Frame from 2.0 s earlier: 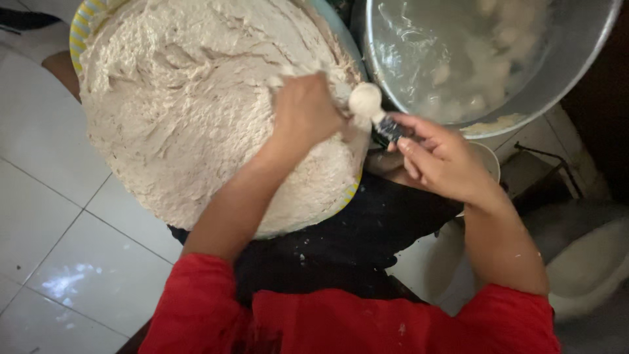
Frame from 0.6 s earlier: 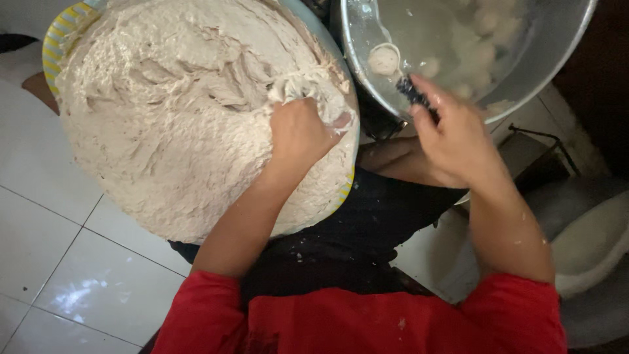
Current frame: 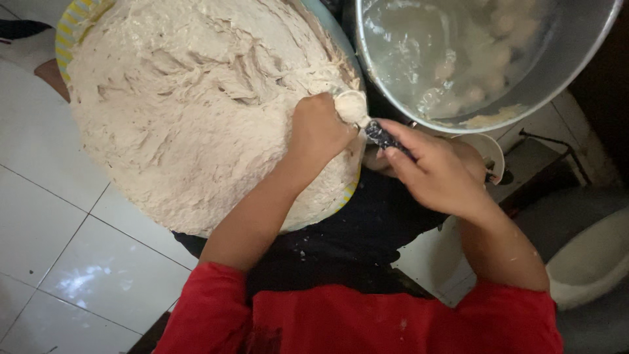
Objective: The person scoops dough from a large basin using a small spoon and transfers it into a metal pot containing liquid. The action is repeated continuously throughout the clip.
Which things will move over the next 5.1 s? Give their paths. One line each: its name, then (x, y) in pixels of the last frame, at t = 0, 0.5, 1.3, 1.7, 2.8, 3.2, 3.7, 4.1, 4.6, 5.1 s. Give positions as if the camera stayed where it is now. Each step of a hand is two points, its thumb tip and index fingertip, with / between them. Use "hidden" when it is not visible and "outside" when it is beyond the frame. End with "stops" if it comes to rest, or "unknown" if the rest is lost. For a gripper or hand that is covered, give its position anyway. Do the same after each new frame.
small white spoon with black handle: (367, 123) (435, 60) (415, 75) (398, 101) (373, 125) (410, 68) (452, 39) (369, 118) (418, 72) (365, 128)
left hand: (353, 116)/(337, 109) (360, 115)/(331, 118) (356, 135)/(329, 119) (363, 110)/(348, 111) (364, 119)/(351, 113) (340, 145)/(334, 116) (361, 109)/(339, 113) (360, 117)/(349, 108) (364, 126)/(332, 126) (357, 121)/(344, 113)
right hand: (391, 152)/(379, 120) (439, 97)/(439, 65) (423, 113)/(425, 73) (419, 141)/(416, 97) (395, 159)/(385, 122) (422, 107)/(416, 74) (451, 79)/(453, 50) (394, 147)/(384, 119) (434, 96)/(432, 64) (388, 155)/(376, 126)

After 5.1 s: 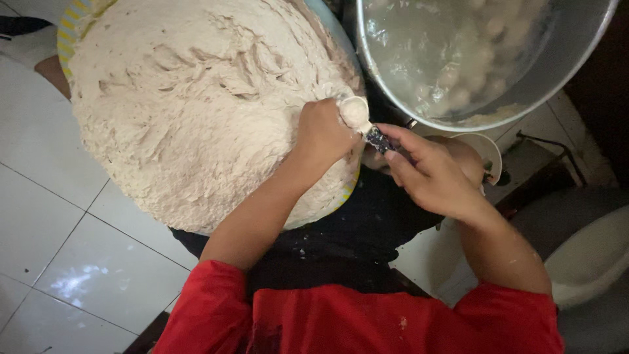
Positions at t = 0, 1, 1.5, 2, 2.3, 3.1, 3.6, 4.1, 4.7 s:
small white spoon with black handle: (368, 129) (374, 127) (461, 36) (447, 39) (419, 38) (363, 112) (429, 59) (369, 110) (391, 94)
left hand: (359, 122)/(346, 114) (362, 125)/(355, 116) (349, 165)/(316, 160) (342, 88)/(308, 87) (354, 115)/(326, 108) (354, 108)/(340, 99) (356, 96)/(341, 96) (355, 109)/(336, 102) (359, 109)/(338, 108)
right hand: (391, 156)/(378, 127) (394, 156)/(383, 126) (458, 72)/(467, 39) (449, 72)/(449, 41) (433, 61)/(427, 34) (388, 138)/(376, 110) (437, 95)/(435, 63) (397, 137)/(383, 107) (416, 123)/(411, 90)

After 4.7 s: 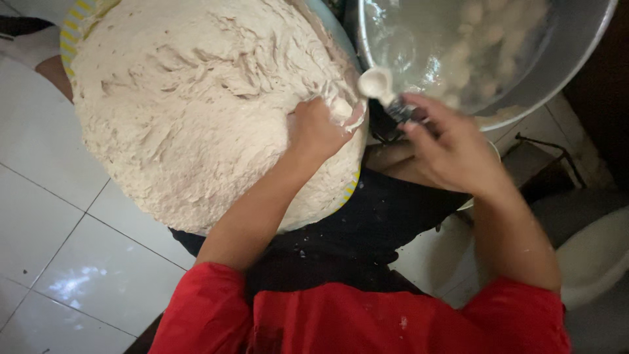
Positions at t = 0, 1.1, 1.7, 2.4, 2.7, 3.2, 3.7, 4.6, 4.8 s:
small white spoon with black handle: (389, 100) (375, 104) (427, 52) (434, 41) (387, 99) (406, 82) (384, 100) (401, 92) (373, 111)
left hand: (359, 114)/(337, 113) (351, 122)/(337, 110) (200, 92)/(189, 92) (352, 103)/(343, 98) (359, 112)/(350, 98) (364, 110)/(333, 111) (361, 107)/(349, 97) (358, 109)/(343, 101) (359, 118)/(348, 102)
right hand: (414, 128)/(409, 96) (396, 135)/(391, 107) (435, 86)/(442, 52) (439, 81)/(439, 53) (407, 131)/(402, 98) (421, 114)/(416, 80) (404, 132)/(401, 97) (423, 121)/(418, 91) (393, 141)/(388, 106)

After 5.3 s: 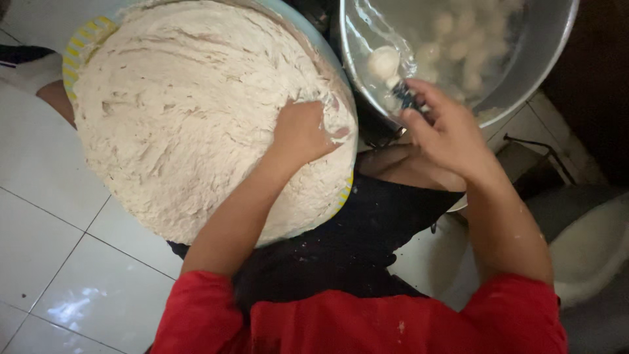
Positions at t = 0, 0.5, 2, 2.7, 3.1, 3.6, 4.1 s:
small white spoon with black handle: (396, 84) (385, 105) (361, 130) (424, 40) (372, 112) (380, 100) (369, 116)
left hand: (345, 130)/(326, 117) (352, 114)/(338, 110) (350, 128)/(332, 116) (348, 118)/(337, 117) (352, 124)/(341, 114) (351, 125)/(323, 124) (349, 132)/(345, 122)
right hand: (407, 118)/(404, 85) (406, 134)/(399, 102) (388, 152)/(376, 128) (428, 74)/(432, 48) (395, 139)/(388, 117) (401, 128)/(393, 107) (395, 140)/(388, 114)

